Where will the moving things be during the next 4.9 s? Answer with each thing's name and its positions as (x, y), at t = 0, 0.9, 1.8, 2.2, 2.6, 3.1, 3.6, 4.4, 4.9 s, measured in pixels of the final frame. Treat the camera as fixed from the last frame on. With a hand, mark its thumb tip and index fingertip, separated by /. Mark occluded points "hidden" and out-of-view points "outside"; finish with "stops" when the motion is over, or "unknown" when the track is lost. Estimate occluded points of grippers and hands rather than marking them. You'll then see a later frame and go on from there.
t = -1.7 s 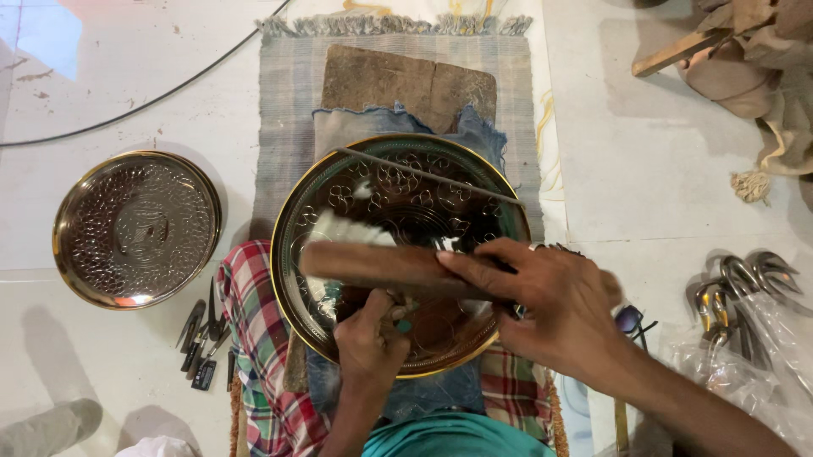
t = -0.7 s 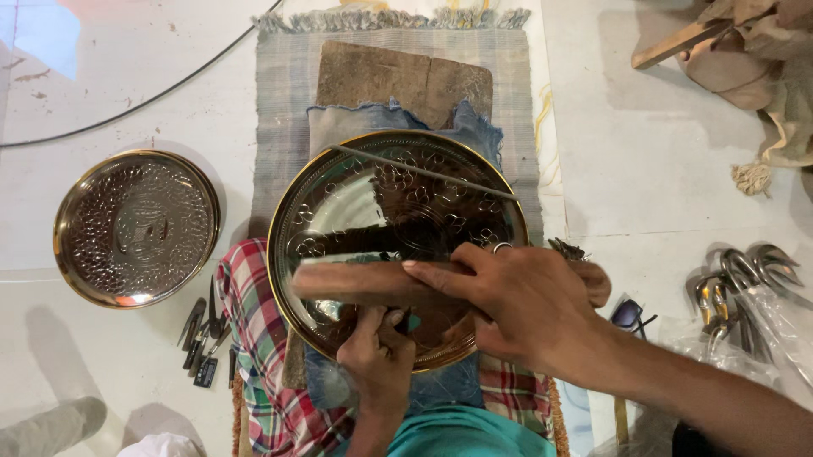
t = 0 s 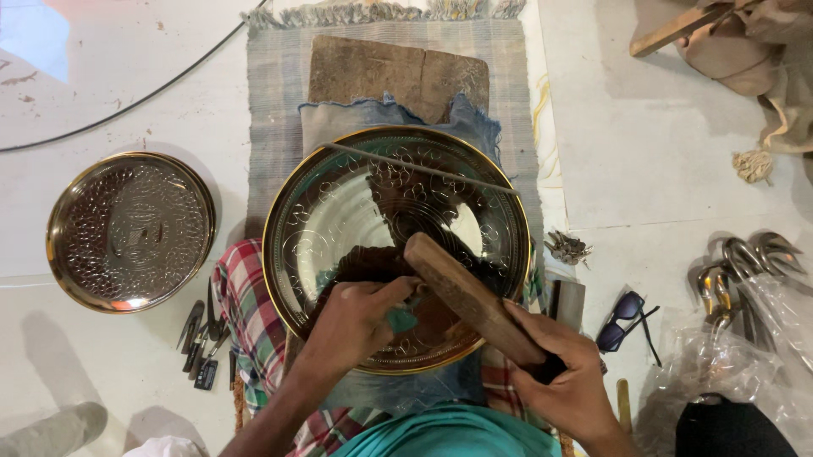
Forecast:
wooden mallet stick: (480, 305) (414, 269) (423, 268) (451, 243) (454, 258) (452, 283) (490, 334) (419, 266) (416, 277)
small metal engraving punch: (410, 291) (385, 311) (390, 303) (403, 294) (414, 289) (406, 302) (442, 307) (398, 305) (394, 315)
left hand: (385, 320)/(411, 282) (387, 325)/(377, 290) (383, 314)/(385, 277) (388, 316)/(401, 281) (395, 319)/(413, 281) (390, 321)/(419, 281) (400, 317)/(444, 305) (391, 326)/(393, 287) (385, 324)/(385, 290)
right hand: (517, 368)/(511, 302) (474, 310)/(405, 245) (486, 314)/(433, 241) (498, 319)/(474, 248) (495, 321)/(474, 247) (510, 341)/(490, 273) (497, 391)/(515, 343) (493, 316)/(448, 245) (486, 318)/(424, 249)

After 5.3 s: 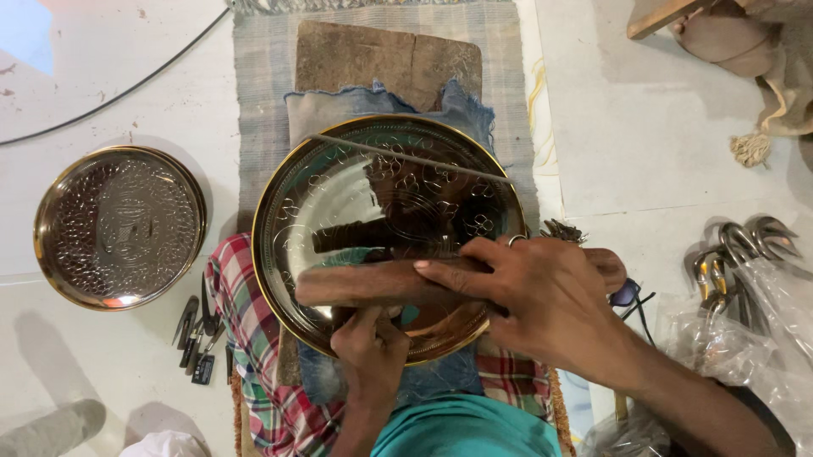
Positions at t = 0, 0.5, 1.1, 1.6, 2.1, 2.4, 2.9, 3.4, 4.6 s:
wooden mallet stick: (451, 279) (455, 283) (493, 322) (504, 333) (426, 284) (419, 259) (428, 266) (574, 174) (562, 280)
small metal engraving punch: (387, 314) (405, 300) (439, 301) (399, 274) (387, 303) (395, 299) (391, 307) (310, 309) (375, 326)
left hand: (384, 310)/(390, 286) (389, 311)/(412, 284) (394, 313)/(439, 303) (390, 291)/(412, 260) (384, 320)/(381, 283) (389, 323)/(390, 285) (393, 320)/(387, 289) (320, 306)/(305, 300) (389, 312)/(384, 295)
right hand: (485, 307)/(424, 251) (509, 330)/(483, 266) (507, 376)/(528, 327) (501, 384)/(526, 337) (492, 340)/(465, 274) (506, 310)/(464, 240) (488, 294)/(402, 238) (537, 224)/(551, 217) (526, 325)/(533, 299)

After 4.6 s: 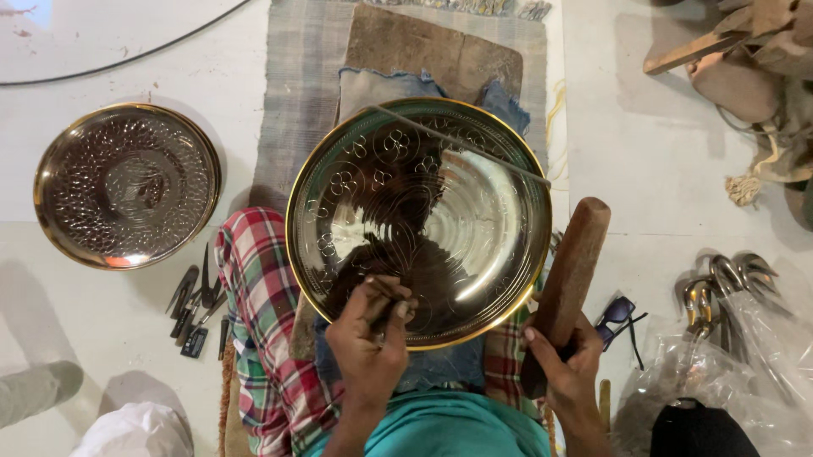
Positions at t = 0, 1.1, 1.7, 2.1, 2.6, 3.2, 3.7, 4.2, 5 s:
wooden mallet stick: (567, 289) (481, 279) (511, 336) (526, 391) (517, 338) (502, 272) (513, 359) (537, 379) (487, 337)
small metal engraving punch: (386, 312) (396, 327) (442, 306) (461, 319) (445, 301) (384, 306) (458, 293) (466, 310) (433, 295)
left hand: (401, 300)/(399, 283) (398, 325)/(397, 299) (427, 326)/(449, 308) (413, 318)/(460, 320) (409, 321)/(443, 299) (393, 319)/(385, 292) (423, 307)/(456, 287) (416, 305)/(470, 306) (417, 314)/(441, 284)
right hand: (528, 330)/(536, 305) (497, 321)/(433, 253) (538, 384)/(554, 328) (521, 435)/(546, 389) (530, 391)/(534, 330) (529, 313)/(472, 237) (507, 408)/(533, 358) (510, 394)/(545, 365) (510, 395)/(513, 337)

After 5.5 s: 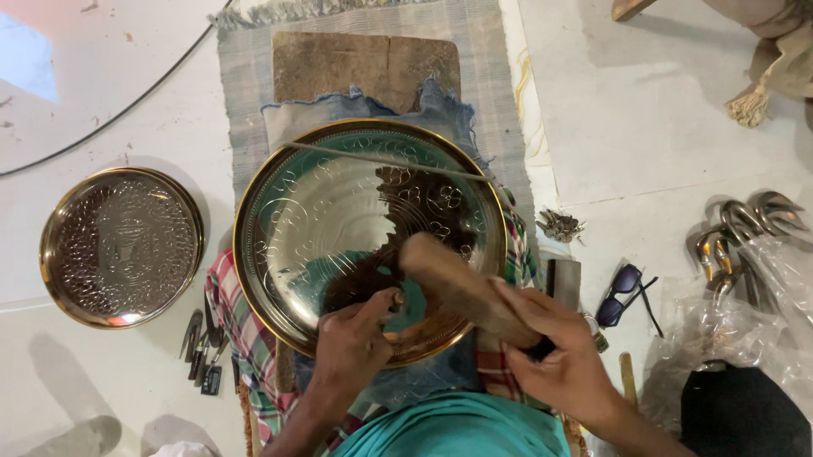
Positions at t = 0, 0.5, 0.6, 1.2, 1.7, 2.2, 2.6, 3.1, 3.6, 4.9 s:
wooden mallet stick: (474, 293) (492, 298) (435, 284) (429, 282) (445, 267) (445, 251) (482, 326) (556, 373) (522, 370) (493, 283)
small metal engraving punch: (395, 305) (368, 322) (349, 328) (369, 332) (370, 336) (390, 320) (411, 319) (439, 326) (425, 317) (393, 315)
left hand: (378, 333)/(392, 296) (358, 324)/(366, 307) (356, 326)/(360, 313) (370, 330)/(367, 313) (377, 334)/(370, 315) (380, 340)/(391, 311) (388, 344)/(414, 311) (407, 341)/(439, 327) (407, 339)/(433, 317) (374, 338)/(393, 301)
right hand: (515, 349)/(503, 282) (513, 328)/(450, 259) (492, 332)/(444, 254) (462, 310)/(387, 266) (447, 306)/(374, 278) (502, 307)/(459, 226) (529, 378)/(504, 314) (542, 409)/(568, 359) (530, 417)/(538, 361) (520, 338)/(511, 269)

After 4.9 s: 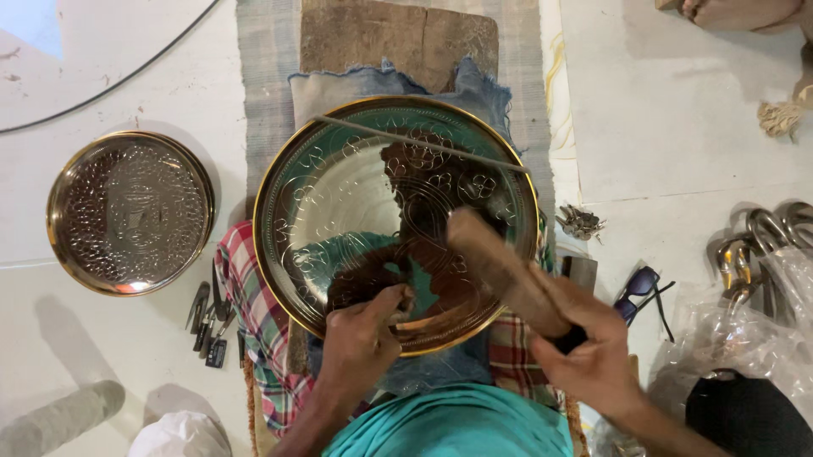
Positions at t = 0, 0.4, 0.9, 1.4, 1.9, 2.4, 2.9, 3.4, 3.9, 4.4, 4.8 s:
wooden mallet stick: (513, 278) (452, 255) (461, 264) (436, 264) (438, 260) (491, 235) (532, 330) (522, 346) (554, 363) (533, 300) (520, 291)
small metal engraving punch: (405, 302) (381, 319) (371, 308) (387, 316) (393, 307) (420, 290) (454, 302) (460, 298) (468, 312) (454, 285) (406, 269)
left hand: (384, 324)/(406, 288) (384, 326)/(374, 296) (381, 313)/(377, 295) (386, 314)/(390, 302) (393, 313)/(395, 297) (395, 321)/(416, 290) (414, 319)/(457, 293) (412, 311)/(456, 298) (412, 307)/(465, 305) (413, 311)/(448, 283) (402, 299)/(419, 272)
right hand: (535, 335)/(535, 265) (506, 301)/(436, 220) (492, 299)/(415, 230) (483, 304)/(420, 236) (460, 293)/(404, 225) (542, 301)/(523, 219) (548, 377)/(557, 316) (528, 398)/(539, 341) (541, 387)/(576, 357) (536, 345)/(551, 297) (544, 343)/(541, 280)

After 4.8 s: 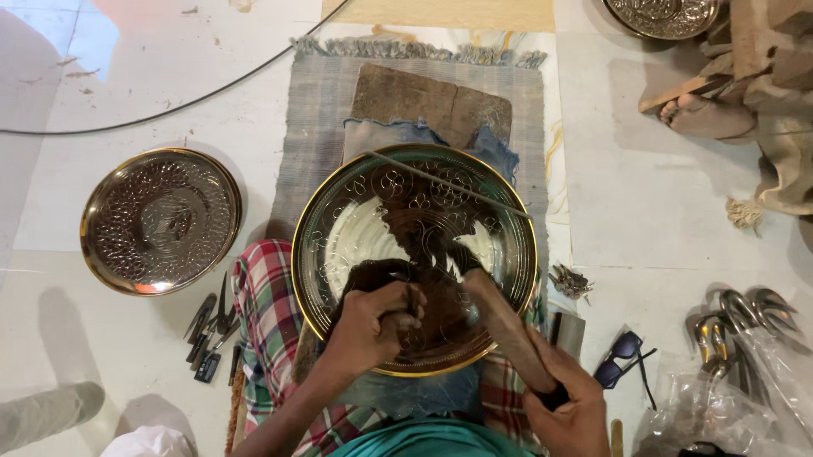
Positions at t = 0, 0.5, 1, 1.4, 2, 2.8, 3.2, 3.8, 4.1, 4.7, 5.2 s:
wooden mallet stick: (513, 336) (510, 366) (495, 368) (489, 354) (464, 275) (477, 278) (437, 270) (478, 281) (511, 314) (542, 358) (531, 384)
small metal engraving punch: (410, 301) (441, 316) (443, 322) (435, 316) (397, 318) (387, 327) (387, 327) (388, 329) (418, 299) (455, 309) (463, 325)
left hand: (403, 329)/(422, 304) (397, 331)/(444, 311) (396, 334)/(449, 321) (399, 335)/(438, 312) (392, 340)/(397, 301) (391, 346)/(385, 315) (393, 344)/(379, 312) (392, 342)/(386, 305) (409, 309)/(429, 295) (410, 316)/(457, 303) (422, 321)/(465, 326)
right hand: (533, 390)/(534, 327) (511, 413)/(527, 361) (508, 414)/(517, 369) (513, 399)/(524, 344) (506, 321)/(474, 247) (506, 310)/(423, 248) (473, 302)/(406, 243) (494, 317)/(426, 255) (492, 355)/(507, 301) (523, 392)/(559, 354) (524, 424)/(549, 376)

